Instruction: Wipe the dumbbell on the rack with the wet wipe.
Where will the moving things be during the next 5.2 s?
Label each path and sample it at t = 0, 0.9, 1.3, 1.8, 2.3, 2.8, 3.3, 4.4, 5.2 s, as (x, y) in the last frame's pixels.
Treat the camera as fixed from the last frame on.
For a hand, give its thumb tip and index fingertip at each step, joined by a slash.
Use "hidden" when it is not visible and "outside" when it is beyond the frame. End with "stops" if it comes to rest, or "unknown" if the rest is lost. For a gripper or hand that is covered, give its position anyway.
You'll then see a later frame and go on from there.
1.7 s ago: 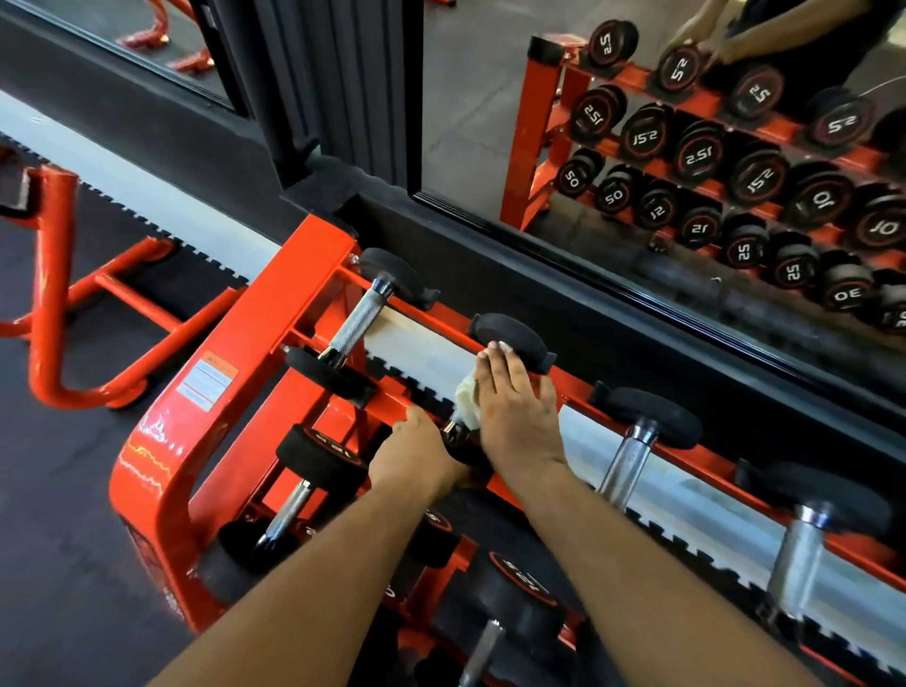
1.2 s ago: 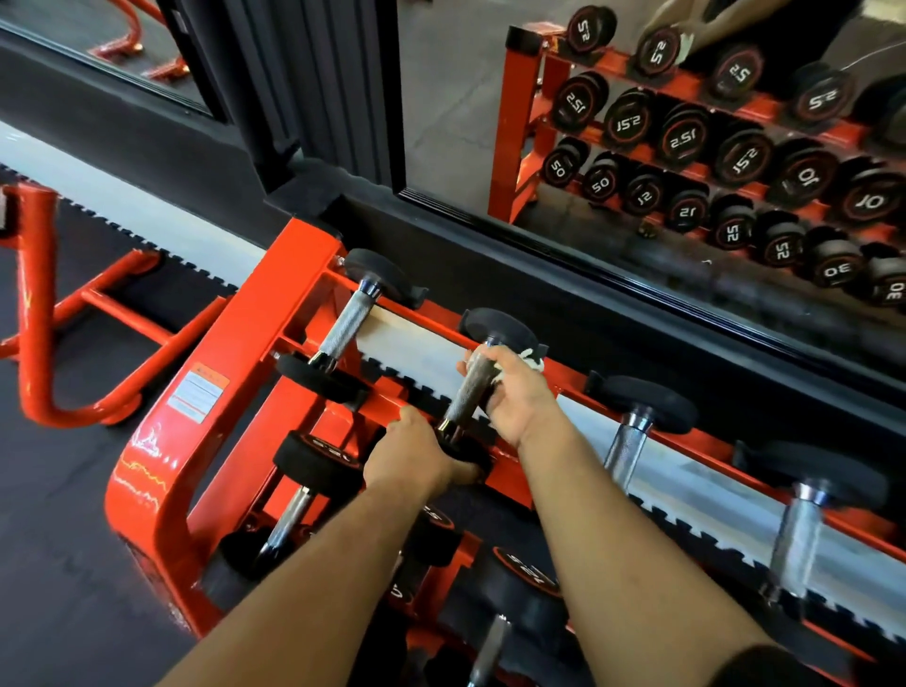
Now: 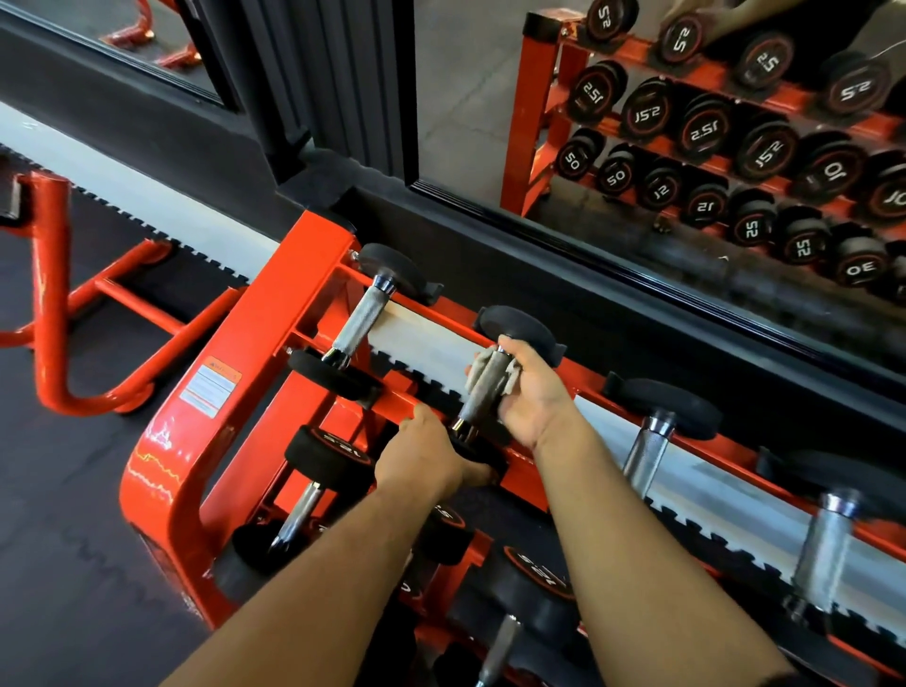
white wet wipe: (495, 375) (500, 382) (495, 388) (492, 407) (501, 415) (469, 436) (635, 475) (620, 481) hidden
left hand: (498, 475)/(432, 429) (500, 475)/(434, 427) (499, 476)/(433, 428) (500, 475)/(434, 429) (499, 473)/(433, 429) (501, 480)/(434, 424) (519, 471)/(444, 402) (669, 582)/(577, 508) (665, 575)/(563, 496)
right hand: (495, 339)/(484, 351) (487, 353)/(483, 364) (484, 347)/(475, 366) (480, 376)/(469, 391) (482, 412)/(474, 418) (492, 441)/(448, 417) (672, 506)/(622, 448) (651, 530)/(604, 497) (624, 522)/(578, 480)

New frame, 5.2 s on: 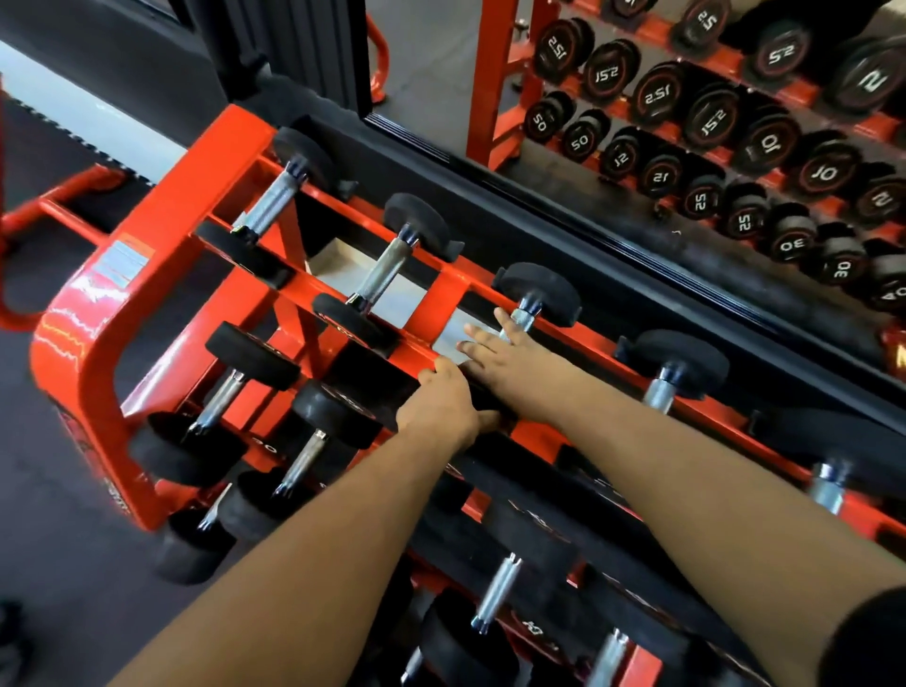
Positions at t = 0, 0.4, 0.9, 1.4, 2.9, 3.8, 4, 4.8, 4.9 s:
white wet wipe: hidden hidden hidden (508, 333) (520, 335) (516, 379) (554, 403) (647, 675) outside
left hand: (512, 421)/(442, 365) (516, 425)/(447, 380) (510, 421)/(444, 368) (512, 422)/(444, 370) (504, 414)/(453, 377) (475, 405)/(444, 374) (517, 423)/(445, 372) (595, 643)/(612, 644) (562, 668)/(587, 671)
right hand: (493, 389)/(458, 355) (486, 378)/(472, 370) (507, 365)/(486, 360) (517, 361)/(490, 341) (484, 326)/(484, 331) (492, 379)/(494, 396) (535, 388)/(527, 401) outside/(672, 681) outside

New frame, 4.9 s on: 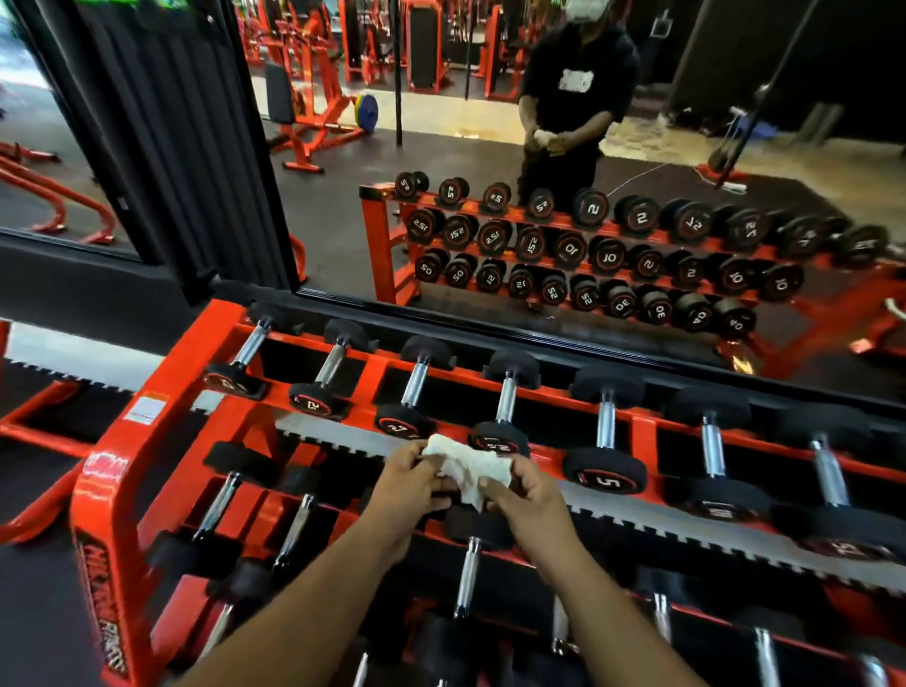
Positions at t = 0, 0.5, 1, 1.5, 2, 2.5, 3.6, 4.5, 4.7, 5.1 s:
white wet wipe: (469, 466) (467, 509) (615, 556) (651, 572) (645, 686) (551, 653) (577, 619) (581, 613) (563, 668) (531, 653)
left hand: (439, 458)/(449, 456) (451, 505)/(468, 503) (572, 532)/(569, 565) (566, 524)/(571, 522) (632, 659)/(593, 618) (538, 602)/(535, 585) (505, 588)/(502, 535) (534, 598)/(532, 567) (545, 619)/(549, 573) (553, 593)/(535, 534)
right hand: (481, 479)/(480, 468) (466, 565)/(472, 524) (644, 538)/(635, 538) (713, 536)/(709, 542) (661, 592)/(626, 563) (624, 608)/(572, 636) (643, 600)/(653, 586) (650, 573)/(639, 516) (612, 632)/(592, 563) (577, 656)/(567, 611)

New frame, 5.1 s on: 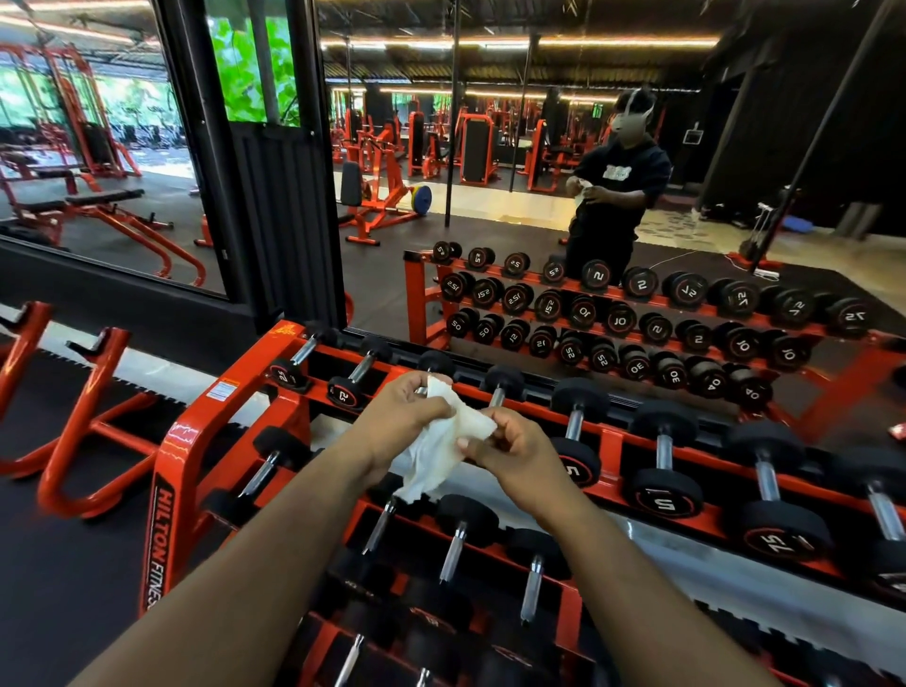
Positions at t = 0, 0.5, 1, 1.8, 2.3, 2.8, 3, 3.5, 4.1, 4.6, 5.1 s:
white wet wipe: (440, 442) (458, 436) (453, 437) (486, 468) (493, 454) (470, 449) (482, 446) (532, 449) (514, 395) (487, 417) (488, 402)
left hand: (454, 409)/(453, 391) (460, 437)/(458, 419) (440, 402)/(448, 423) (474, 411)/(476, 426) (456, 389)/(492, 419) (461, 408)/(474, 412) (482, 447)/(484, 423) (526, 428)/(533, 436) (486, 400)/(479, 402) (503, 433)/(467, 429) (504, 433)/(468, 427)
right hand: (460, 437)/(461, 422) (491, 404)/(485, 390) (495, 411)/(488, 408) (471, 403)/(479, 412) (481, 396)/(483, 405) (492, 435)/(489, 428) (499, 442)/(497, 424) (558, 442)/(548, 435) (518, 394)/(515, 387) (502, 420)/(480, 416) (501, 398)/(483, 397)

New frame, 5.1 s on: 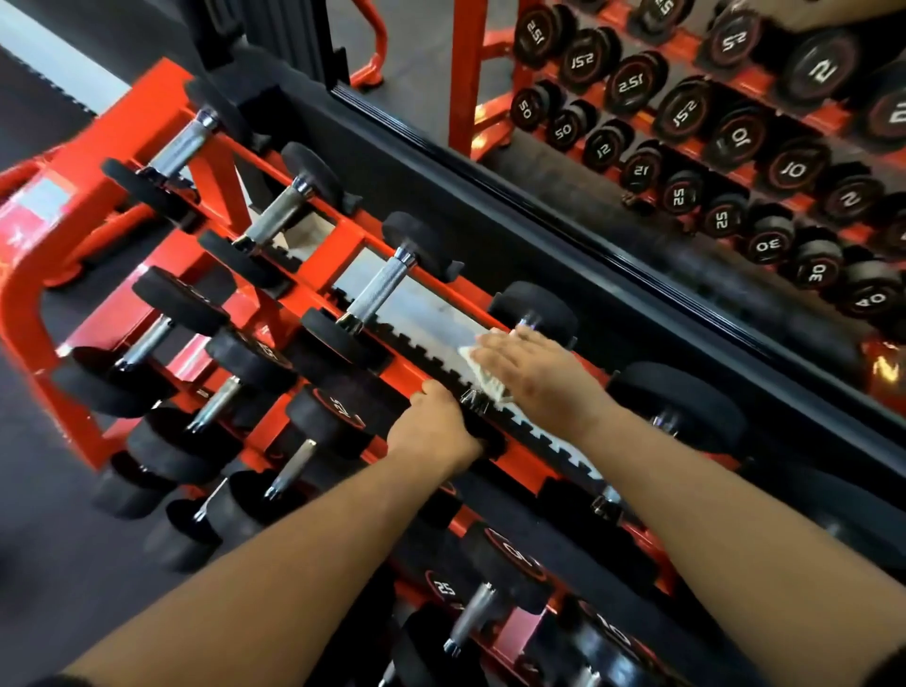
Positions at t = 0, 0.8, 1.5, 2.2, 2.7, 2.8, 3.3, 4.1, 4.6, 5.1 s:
white wet wipe: (486, 371) (474, 376) hidden hidden hidden (496, 371) (539, 360) (516, 350) (516, 350) (530, 358)
right hand: (512, 375)/(481, 351) (516, 413)/(491, 393) (506, 408)/(478, 385) (489, 397)/(474, 390) (514, 377)/(496, 357) (524, 383)/(505, 348) (541, 374)/(533, 352) (500, 322)/(497, 334) (499, 324)/(494, 341) (496, 338)/(491, 346)

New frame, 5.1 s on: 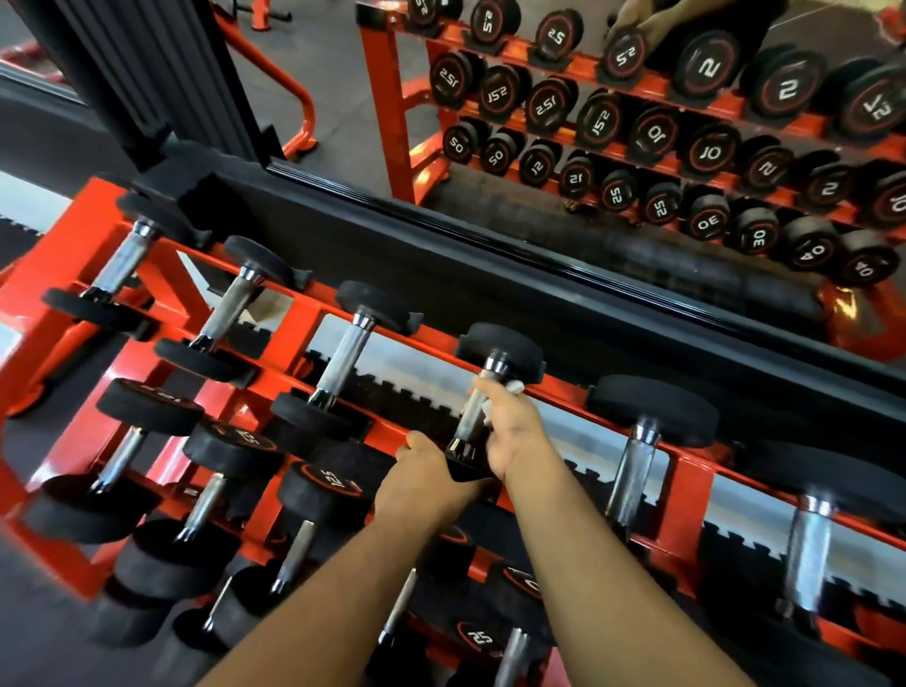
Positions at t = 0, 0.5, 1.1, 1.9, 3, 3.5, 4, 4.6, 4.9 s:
white wet wipe: (504, 394) (488, 410) (471, 407) (600, 483) hidden hidden (607, 496) (607, 515) (618, 502)
left hand: (494, 479)/(422, 448) (496, 486)/(424, 448) (498, 486)/(428, 452) (502, 486)/(399, 439) (680, 606)/(570, 526) stops
right hand: (466, 381)/(464, 389) (456, 398)/(451, 409) (476, 416)/(459, 399) (641, 507)/(583, 462) (632, 523)/(594, 510) (643, 538)/(596, 507) (653, 528)/(604, 502) (623, 509)/(599, 490) (655, 511)/(612, 477)

